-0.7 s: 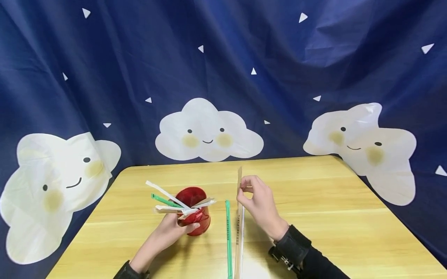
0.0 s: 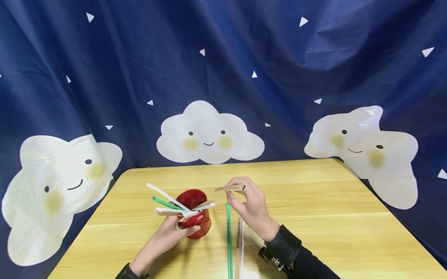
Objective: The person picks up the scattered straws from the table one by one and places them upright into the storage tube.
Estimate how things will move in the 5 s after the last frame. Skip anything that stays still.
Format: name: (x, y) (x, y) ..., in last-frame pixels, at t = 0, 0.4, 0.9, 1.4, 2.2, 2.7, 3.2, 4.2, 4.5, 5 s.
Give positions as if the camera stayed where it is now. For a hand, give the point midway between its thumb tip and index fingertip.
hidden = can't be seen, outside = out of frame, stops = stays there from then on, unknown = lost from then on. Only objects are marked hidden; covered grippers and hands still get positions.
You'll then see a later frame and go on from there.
brown paper-wrapped straw: (230, 188) (215, 192) (196, 194) (197, 199) (204, 209) stops
white paper-wrapped straw: (242, 243) (242, 243) (242, 243) (242, 243) (242, 243) (242, 243) (246, 240) (247, 214) (251, 209) (247, 199)
right hand: (228, 190) (212, 194) (198, 198) (198, 200) (218, 196) (244, 223) (245, 229) (255, 226) (260, 219) (254, 207)

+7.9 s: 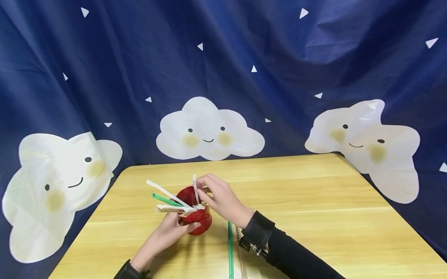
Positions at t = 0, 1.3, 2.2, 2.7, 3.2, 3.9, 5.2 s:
white paper-wrapped straw: (196, 191) (184, 204) stops
brown paper-wrapped straw: (239, 239) (239, 239) (248, 228) (251, 227) (249, 209) (238, 183) (207, 175)
right hand: (195, 191) (242, 216) (243, 224) (246, 226) (249, 207) (239, 188) (207, 181)

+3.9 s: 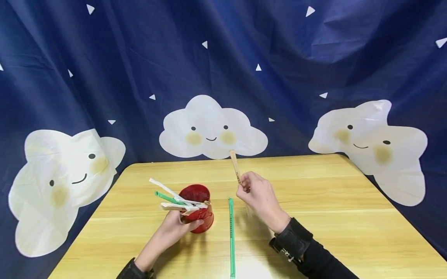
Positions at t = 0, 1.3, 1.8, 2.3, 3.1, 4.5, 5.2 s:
brown paper-wrapped straw: (241, 182) (210, 174) (210, 188) (224, 192) (227, 192) (219, 170) (203, 175)
right hand: (241, 187) (210, 180) (206, 187) (225, 179) (232, 199) (219, 178) (201, 181)

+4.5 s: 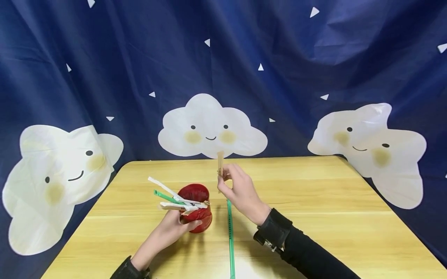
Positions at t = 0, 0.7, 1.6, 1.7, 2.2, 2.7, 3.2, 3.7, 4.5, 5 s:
brown paper-wrapped straw: (220, 170) (204, 175) (208, 193) (209, 192) (208, 197) stops
green paper-wrapped straw: (231, 237) (231, 237) (231, 237) (231, 237) (231, 237) (232, 237) (230, 211) (231, 215) (236, 194) (236, 161)
right hand: (219, 178) (201, 181) (207, 183) (214, 181) (229, 206) (231, 232) (242, 219) (243, 222) (231, 189) (237, 162)

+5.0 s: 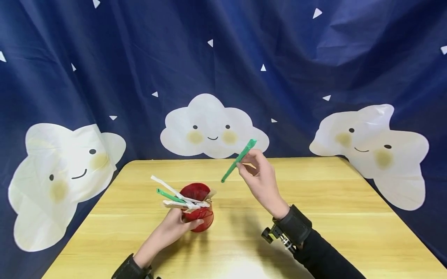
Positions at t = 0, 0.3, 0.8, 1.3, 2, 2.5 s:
green paper-wrapped straw: (238, 160) (230, 162) (210, 178) (200, 186) (210, 189) (214, 192)
right hand: (239, 162) (232, 163) (210, 180) (200, 187) (205, 188) (226, 193)

